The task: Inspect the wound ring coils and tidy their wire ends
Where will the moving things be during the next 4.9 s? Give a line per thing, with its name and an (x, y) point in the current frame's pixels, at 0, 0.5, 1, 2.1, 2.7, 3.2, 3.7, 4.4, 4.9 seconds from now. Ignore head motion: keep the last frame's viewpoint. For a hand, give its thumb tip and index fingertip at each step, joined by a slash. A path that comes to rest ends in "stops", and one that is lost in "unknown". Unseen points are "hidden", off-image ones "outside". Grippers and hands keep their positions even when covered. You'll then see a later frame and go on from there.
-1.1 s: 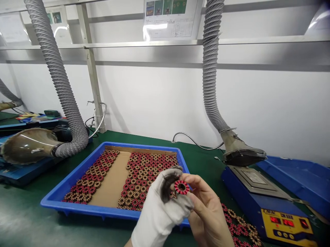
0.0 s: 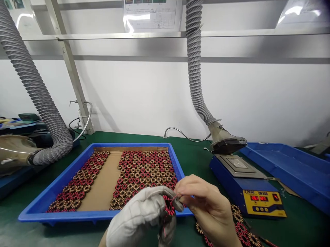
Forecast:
red wound ring coil: (169, 206) (167, 205) (158, 202) (166, 190) (172, 199) (167, 179) (162, 185) (157, 186) (158, 182)
left hand: (160, 206)/(178, 201) (162, 206)/(172, 197) (164, 209)/(168, 190) (161, 195)/(176, 187) (176, 209)/(175, 188) (174, 189)/(162, 165) (164, 184)/(169, 177) (155, 178)/(162, 174) (138, 169)/(141, 169)
right hand: (179, 197)/(176, 196) (183, 200)/(176, 210) (183, 179)/(180, 199) (189, 176)/(196, 192) (184, 186)/(181, 189) unknown

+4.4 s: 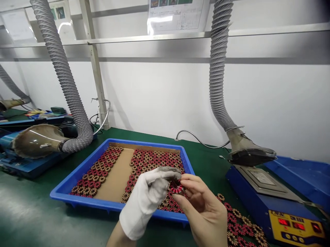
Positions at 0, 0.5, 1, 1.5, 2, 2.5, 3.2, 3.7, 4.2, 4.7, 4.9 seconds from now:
red wound ring coil: (176, 188) (176, 184) (176, 187) (173, 188) (187, 185) (179, 198) (178, 193) (177, 198) (181, 196) (184, 193) (180, 199)
left hand: (174, 179)/(182, 177) (157, 168)/(160, 168) (156, 177)/(162, 178) (168, 174)/(169, 173) (182, 201)/(183, 174) (161, 174)/(162, 178) (171, 184)/(171, 170) (165, 182)/(167, 178) (179, 207)/(189, 202) (173, 188)/(171, 168) (183, 193)/(184, 190)
right hand: (174, 194)/(180, 185) (174, 191)/(180, 184) (174, 194)/(178, 187) (174, 196)/(175, 190) (196, 181)/(185, 175) (186, 193)/(178, 188) (183, 196)/(187, 188) (183, 200)/(182, 188) (175, 209)/(179, 179) (191, 193)/(186, 184) (185, 196)/(182, 186)

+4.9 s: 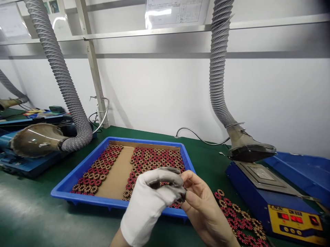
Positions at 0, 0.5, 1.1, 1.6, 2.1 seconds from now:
red wound ring coil: (180, 196) (184, 192) (184, 191) (183, 191) (159, 172)
left hand: (183, 190)/(185, 187) (176, 188)/(183, 183) (173, 186)/(178, 184) (166, 180)/(169, 172) (159, 183)/(161, 164)
right hand: (186, 193)/(183, 182) (190, 190)/(184, 182) (191, 191)/(186, 182) (192, 192)/(186, 182) (189, 177)/(184, 178)

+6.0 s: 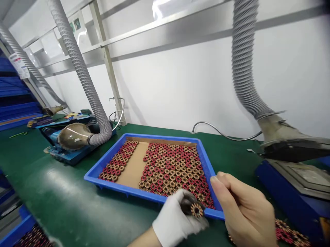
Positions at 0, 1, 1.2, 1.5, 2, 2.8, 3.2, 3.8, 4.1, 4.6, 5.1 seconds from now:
copper wound ring coil: (196, 211) (199, 190) (200, 191) (204, 192) (202, 194) (194, 187) stops
left hand: (210, 217)/(194, 195) (213, 201)/(204, 188) (211, 192)/(207, 189) (220, 210)/(207, 193) (221, 214)/(204, 195) (218, 208)/(198, 182) (197, 176)/(201, 185) (195, 177)/(201, 184) (200, 177)/(202, 184) (198, 177)/(200, 184) (196, 175)/(201, 182)
right hand: (211, 178)/(222, 205) (231, 177)/(216, 180) (205, 185)/(194, 186) (221, 175)/(215, 189) (219, 177)/(214, 192) (199, 184)/(201, 198) (206, 182)/(205, 197) (203, 181)/(203, 196) (198, 183)/(200, 198) (200, 181)/(198, 192) (200, 181)/(195, 190)

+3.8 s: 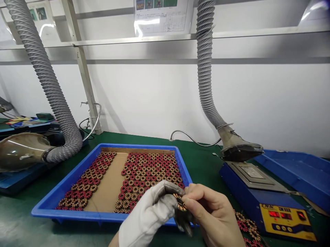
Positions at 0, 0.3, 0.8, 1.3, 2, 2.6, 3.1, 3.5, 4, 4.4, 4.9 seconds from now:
copper wound ring coil: (180, 203) (178, 203) (179, 203) (178, 203) (178, 203) (177, 201) (177, 200) (176, 200) (175, 198) stops
left hand: (176, 193)/(182, 198) (181, 193)/(183, 198) (179, 192)/(181, 198) (177, 190)/(182, 196) (178, 194)/(181, 197) (175, 192)/(179, 195) (175, 190)/(179, 196) (175, 192)/(179, 196) (174, 189)/(178, 193) (171, 186)/(176, 188) (173, 188)/(178, 192)
right hand: (184, 196)/(184, 212) (180, 199)/(182, 215) (182, 196)/(180, 208) (182, 196)/(177, 206) (181, 196)/(183, 212) (181, 195)/(180, 210) (181, 196)/(183, 211) (181, 196)/(183, 211) (181, 194)/(180, 208) (184, 192)/(180, 205) (183, 190)/(180, 204)

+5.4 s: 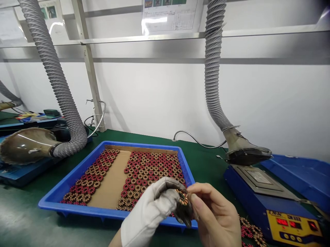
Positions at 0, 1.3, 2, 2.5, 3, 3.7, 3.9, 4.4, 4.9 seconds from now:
copper wound ring coil: (182, 198) (180, 198) (181, 198) (181, 198) (181, 199) (182, 201) (184, 203) (182, 205) (183, 206)
left hand: (179, 187)/(183, 191) (180, 189)/(183, 191) (180, 189)/(183, 191) (178, 189)/(183, 190) (176, 190)/(181, 189) (179, 191)/(182, 192) (183, 193)/(188, 196) (181, 193)/(185, 197) (181, 191)/(183, 196)
right hand: (194, 193)/(187, 194) (186, 195)/(182, 206) (188, 193)/(186, 207) (195, 194)/(189, 190) (194, 196)/(191, 184) (193, 193)/(191, 203) (192, 200)/(186, 206) (189, 197)/(189, 215) (188, 191)/(187, 207)

